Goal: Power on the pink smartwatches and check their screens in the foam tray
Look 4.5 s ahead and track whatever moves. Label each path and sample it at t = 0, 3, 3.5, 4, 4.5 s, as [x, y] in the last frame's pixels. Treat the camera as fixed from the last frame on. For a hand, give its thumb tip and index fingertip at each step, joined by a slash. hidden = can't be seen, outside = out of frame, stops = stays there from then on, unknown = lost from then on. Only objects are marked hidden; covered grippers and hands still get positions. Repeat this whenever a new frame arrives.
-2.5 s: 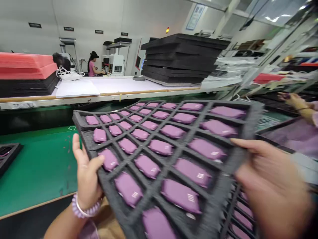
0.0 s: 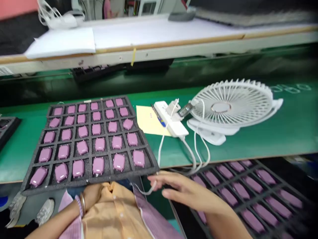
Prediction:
thin white charging cable: [161, 145] [108, 103] [107, 102] [94, 100] [105, 93]
white charging cable: [207, 158] hidden hidden [168, 147] [176, 131]
pink smartwatch: [58, 111] [57, 110] [57, 110] [52, 98] [57, 109]
left hand: [112, 186]/[110, 190] [58, 113]/[60, 114] [59, 111]/[60, 109] [48, 95]/[54, 96] [59, 103]/[62, 106]

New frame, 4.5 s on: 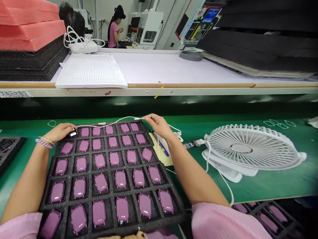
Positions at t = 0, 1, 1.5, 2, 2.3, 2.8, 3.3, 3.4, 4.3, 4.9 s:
thin white charging cable: [124, 119] [123, 122] [126, 122] [127, 116] [123, 122] [118, 122] [122, 115] [124, 115] [125, 117] [129, 118]
white charging cable: [205, 173] [210, 173] [205, 175] [203, 176] [206, 177] [204, 173] [199, 175] [200, 175] [199, 175] [196, 173]
left hand: [76, 127]/[76, 128] [74, 127]/[74, 131] [74, 126]/[72, 130] [75, 126]/[72, 130] [74, 127]/[73, 132] [72, 128]/[73, 129] [87, 136]/[89, 134] [86, 136]/[89, 130] [86, 125]/[87, 131] [86, 126]/[87, 131]
right hand: [144, 118]/[142, 122] [141, 125]/[139, 128] [142, 124]/[138, 126] [136, 123]/[132, 124] [132, 128]/[129, 130] [129, 126]/[126, 129] [129, 126]/[126, 127] [129, 125]/[126, 127] [129, 125]/[126, 126] [114, 131]/[112, 133]

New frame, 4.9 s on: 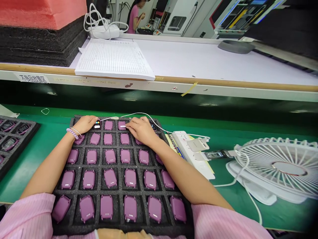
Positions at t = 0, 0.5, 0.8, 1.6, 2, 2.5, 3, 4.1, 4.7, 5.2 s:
thin white charging cable: [145, 114] [145, 113] [147, 111] [144, 111] [149, 114] [146, 118] [145, 124] [143, 119] stops
white charging cable: [223, 185] [219, 181] [218, 181] [227, 189] [233, 195] [229, 197] [231, 199] [230, 198] [229, 198] [227, 200]
left hand: [98, 118]/[98, 123] [102, 119]/[104, 120] [110, 129]/[112, 126] [108, 118]/[107, 124] [109, 118]/[107, 123] [104, 108]/[104, 109] [80, 140]/[79, 141] [83, 132]/[81, 134] stops
right hand: [126, 126]/[124, 128] [129, 121]/[126, 124] [129, 121]/[125, 123] [149, 119]/[144, 119] [164, 140]/[158, 141] [162, 135]/[156, 136] [161, 135]/[155, 134] [161, 135]/[156, 135] [161, 135]/[156, 136] [148, 138]/[145, 140]

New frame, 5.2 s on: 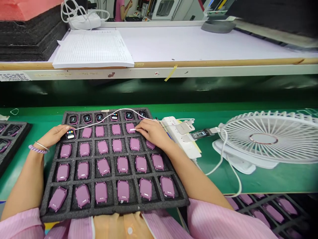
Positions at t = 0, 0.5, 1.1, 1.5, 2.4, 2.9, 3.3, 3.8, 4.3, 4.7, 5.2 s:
thin white charging cable: [130, 110] [127, 112] [131, 107] [131, 104] [133, 105] [135, 104] [136, 101] [140, 103] [139, 102] [141, 106] [127, 124]
white charging cable: [209, 173] [208, 175] [209, 175] [210, 174] [204, 168] [206, 169] [206, 168] [197, 203] [199, 206] [193, 200] [192, 198]
left hand: [73, 127]/[76, 131] [75, 126]/[75, 128] [89, 134]/[92, 127] [86, 124]/[89, 127] [88, 124]/[88, 126] [102, 134]/[103, 130] [100, 125]/[101, 129] [103, 125]/[105, 128] [102, 126]/[104, 129] [91, 115]/[91, 115] [68, 154]/[69, 154]
right hand: [139, 127]/[136, 129] [136, 125]/[133, 126] [136, 126]/[132, 127] [137, 122]/[135, 123] [120, 127]/[117, 128] [120, 127]/[118, 129] [121, 124]/[119, 127] [160, 142]/[155, 143] [160, 140]/[156, 142] [157, 138]/[151, 139] [156, 139]/[151, 140]

